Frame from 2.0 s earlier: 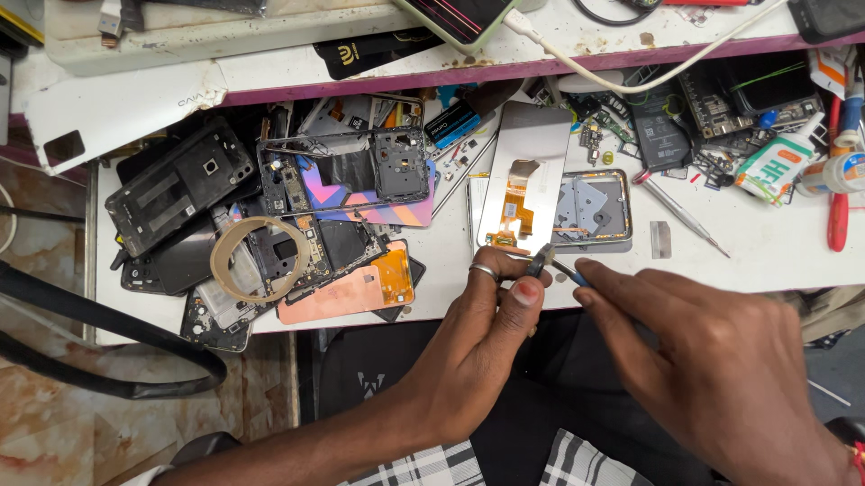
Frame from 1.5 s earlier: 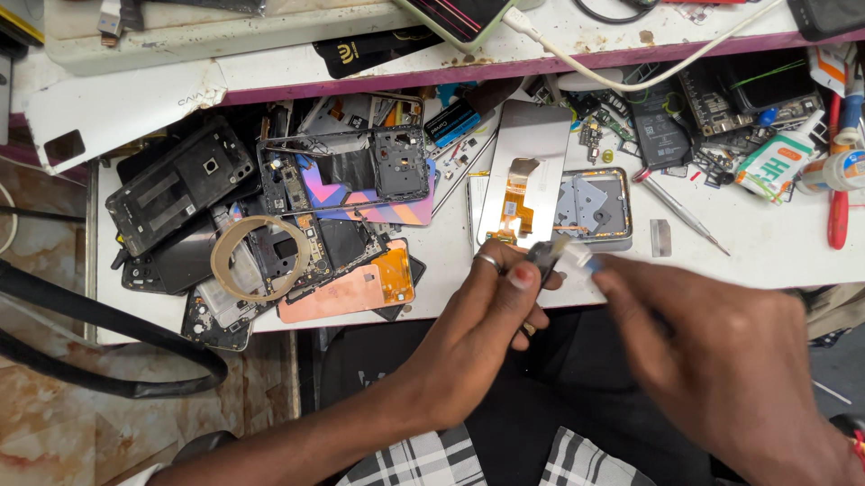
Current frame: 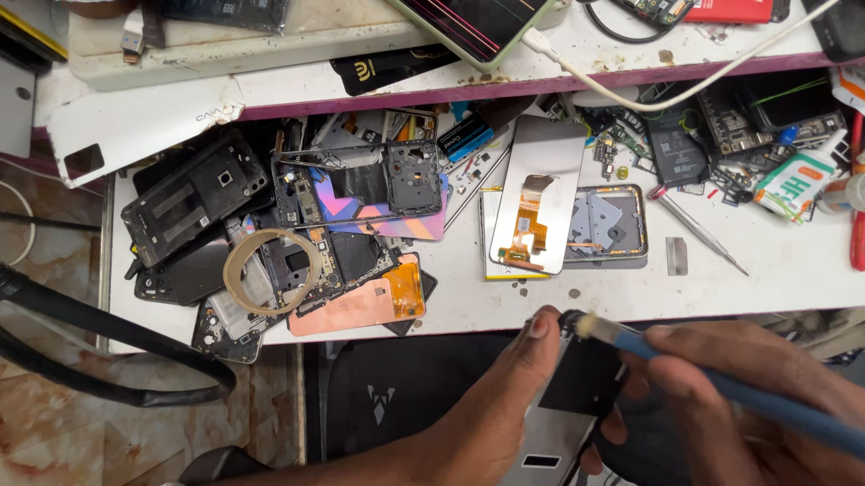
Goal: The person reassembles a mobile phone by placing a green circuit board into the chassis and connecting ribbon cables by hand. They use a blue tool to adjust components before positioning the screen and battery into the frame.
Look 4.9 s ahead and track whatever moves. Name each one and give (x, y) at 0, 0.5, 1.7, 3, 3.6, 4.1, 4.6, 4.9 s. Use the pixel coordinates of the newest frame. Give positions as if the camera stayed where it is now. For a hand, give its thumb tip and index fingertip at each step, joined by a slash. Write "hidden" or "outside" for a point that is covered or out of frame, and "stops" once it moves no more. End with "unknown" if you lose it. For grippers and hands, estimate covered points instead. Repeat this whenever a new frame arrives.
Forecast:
black phone chassis with green circuit boards: (564, 412) (537, 404) (528, 383) (519, 375) (519, 380) (510, 363) (526, 381) (539, 387)
blue-handled brush: (723, 385) (598, 478) outside (617, 439) (599, 458) (589, 469) hidden (760, 238)
left hand: (535, 306)/(623, 363) (491, 281)/(589, 328) (501, 273)/(581, 317) (491, 265)/(567, 295) (492, 264)/(573, 304) (479, 245)/(565, 299) (494, 253)/(590, 303) (507, 267)/(598, 325)
right hand: (663, 358)/(673, 330) (542, 452)/(556, 437) (583, 346)/(575, 347) (556, 396)/(549, 384) (541, 428)/(536, 420) outside (697, 290)/(681, 313) (805, 209)/(772, 245)

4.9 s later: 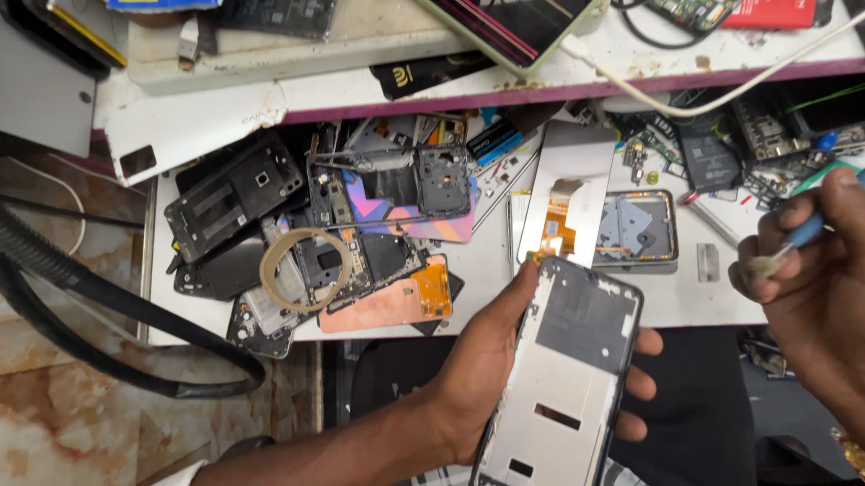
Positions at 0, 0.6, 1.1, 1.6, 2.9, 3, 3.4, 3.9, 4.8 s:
black phone chassis with green circuit boards: (561, 385) (545, 377) (542, 376) (519, 365) (494, 335) (494, 334) (490, 329) (527, 349) (518, 304)
phone screen with orange ribbon cable: (568, 196) (568, 196) (568, 196) (568, 196) (567, 197) (581, 201) (624, 216) (730, 205) (610, 292)
left hand: (530, 265)/(623, 325) (534, 271)/(602, 325) (529, 264)/(595, 310) (543, 267)/(554, 296) (473, 230)/(540, 264) (475, 229)/(533, 262) (482, 225)/(517, 255) (547, 263)/(551, 266) (465, 207)/(543, 235)
right hand: (843, 215)/(806, 252) (784, 281)/(816, 274) (734, 246)/(763, 243) (646, 284)/(657, 281) (609, 268)/(587, 253) (616, 262)/(612, 254) (697, 242)/(660, 220) (832, 217)/(740, 220) (623, 329)/(608, 239)

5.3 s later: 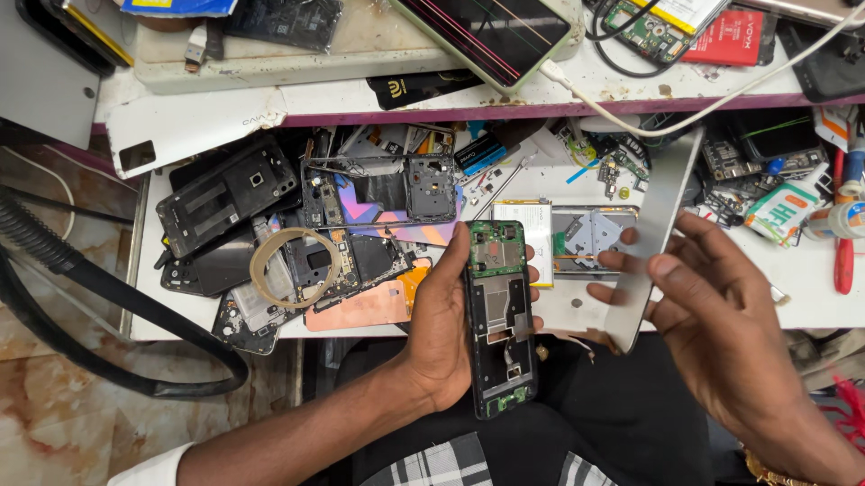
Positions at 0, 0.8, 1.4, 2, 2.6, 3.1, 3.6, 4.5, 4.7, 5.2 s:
black phone chassis with green circuit boards: (500, 319) (544, 368) (510, 340) (515, 329) (510, 313) (523, 324) (523, 328) (525, 334) (525, 335) (531, 339)
phone screen with orange ribbon cable: (653, 240) (778, 215) (676, 225) (591, 295) (568, 328) (606, 275) (636, 259) (648, 251) (652, 250) (667, 239)
left hand: (452, 227)/(525, 252) (532, 282)/(556, 302) (485, 232)/(580, 271) (487, 241)/(523, 252) (467, 231)/(505, 234) (490, 243)/(522, 256) (491, 241)/(530, 252) (491, 243)/(539, 248) (493, 246)/(535, 250) (504, 257)/(532, 265)
right hand: (661, 260)/(647, 217) (851, 207)/(756, 207) (698, 242)/(653, 212) (603, 323)/(583, 260) (575, 365)/(563, 269) (611, 301)/(608, 245) (626, 291)/(636, 234) (638, 295)/(655, 226) (645, 294)/(660, 228) (661, 274)/(671, 232)

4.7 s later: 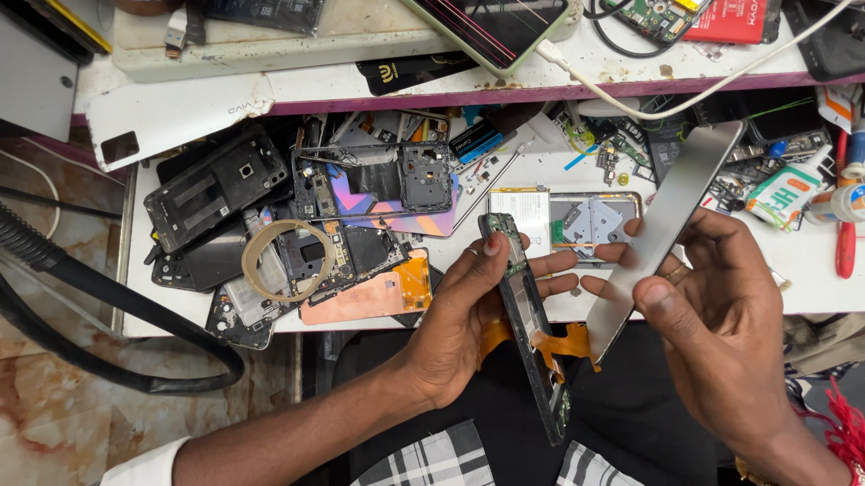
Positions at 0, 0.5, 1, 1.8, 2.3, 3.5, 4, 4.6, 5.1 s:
black phone chassis with green circuit boards: (527, 328) (534, 333) (541, 333) (535, 327) (530, 329) (536, 334) (536, 330) (510, 356) (512, 367)
phone screen with orange ribbon cable: (664, 242) (678, 230) (682, 227) (673, 232) (660, 239) (606, 266) (582, 284) (535, 328) (539, 329)
left hand: (493, 237)/(537, 239) (505, 249)/(534, 255) (508, 252)/(529, 255) (495, 241)/(532, 251) (488, 241)/(535, 239) (517, 262)/(526, 250) (515, 262)/(519, 246) (510, 262)/(541, 276) (541, 280)/(551, 289)
right hand: (652, 286)/(668, 216) (669, 263)/(680, 219) (680, 254)/(680, 222) (675, 256)/(667, 218) (661, 266)/(654, 226) (598, 305)/(615, 243) (577, 323)/(584, 261) (538, 353)/(542, 305) (548, 344)/(540, 302)

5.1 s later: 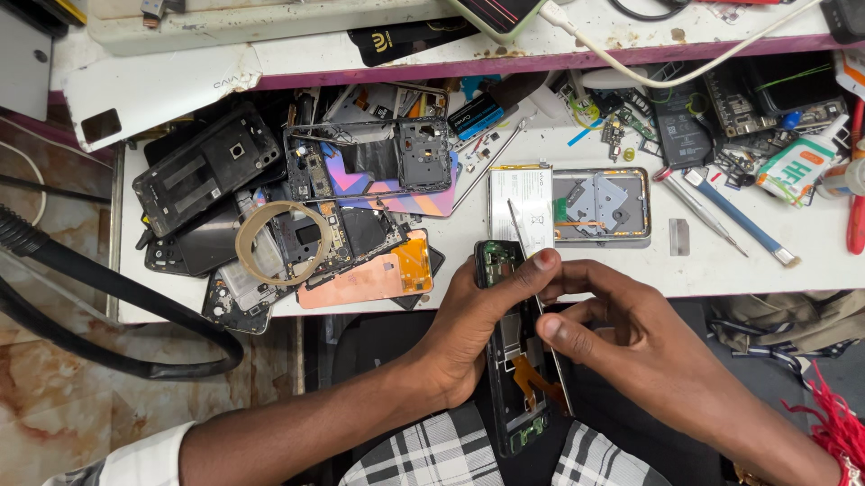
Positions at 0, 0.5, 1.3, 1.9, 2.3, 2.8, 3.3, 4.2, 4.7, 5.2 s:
black phone chassis with green circuit boards: (512, 348) (496, 330) (499, 331) (503, 329) (506, 334) (495, 321) (483, 305) (515, 307) (514, 298) (516, 298)
phone screen with orange ribbon cable: (539, 309) (512, 281) (525, 294) (523, 288) (535, 300) (567, 287) (636, 250) (599, 275) (579, 297) (584, 286)
left hand: (542, 258)/(552, 267) (501, 222)/(516, 246) (505, 227)/(519, 246) (525, 244)/(535, 240) (552, 281)/(537, 249) (500, 223)/(519, 238) (427, 185)/(483, 211) (448, 184)/(505, 213) (439, 182)/(499, 202) (440, 185)/(498, 200)
right hand: (549, 324)/(540, 281) (562, 411)/(522, 387) (561, 406)/(534, 385) (551, 342)/(557, 262) (537, 355)/(535, 264) (571, 331)/(572, 266) (663, 272)/(622, 243) (590, 325)/(603, 245) (574, 352)/(578, 253) (581, 340)/(587, 246)

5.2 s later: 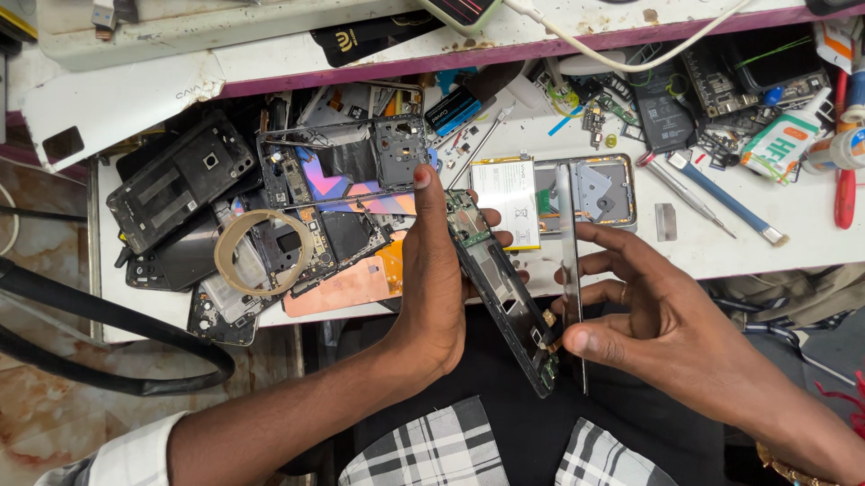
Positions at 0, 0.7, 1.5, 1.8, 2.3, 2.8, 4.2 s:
black phone chassis with green circuit boards: (503, 293) (506, 294) (514, 290) (515, 291) (520, 291) (523, 297) (539, 292)
phone screen with orange ribbon cable: (572, 277) (572, 270) (595, 279) (592, 277) (567, 294) (577, 288) (583, 301)
left hand: (416, 184)/(482, 195) (433, 185)/(492, 204) (472, 180)/(493, 213) (468, 183)/(491, 214) (474, 196)/(494, 213) (480, 199)/(500, 217) (501, 191)/(515, 211)
right hand: (571, 331)/(574, 236) (566, 326)/(573, 229) (585, 362)/(572, 236) (588, 357)/(576, 235) (572, 367)/(561, 247) (582, 355)/(571, 239) (597, 373)/(583, 247)

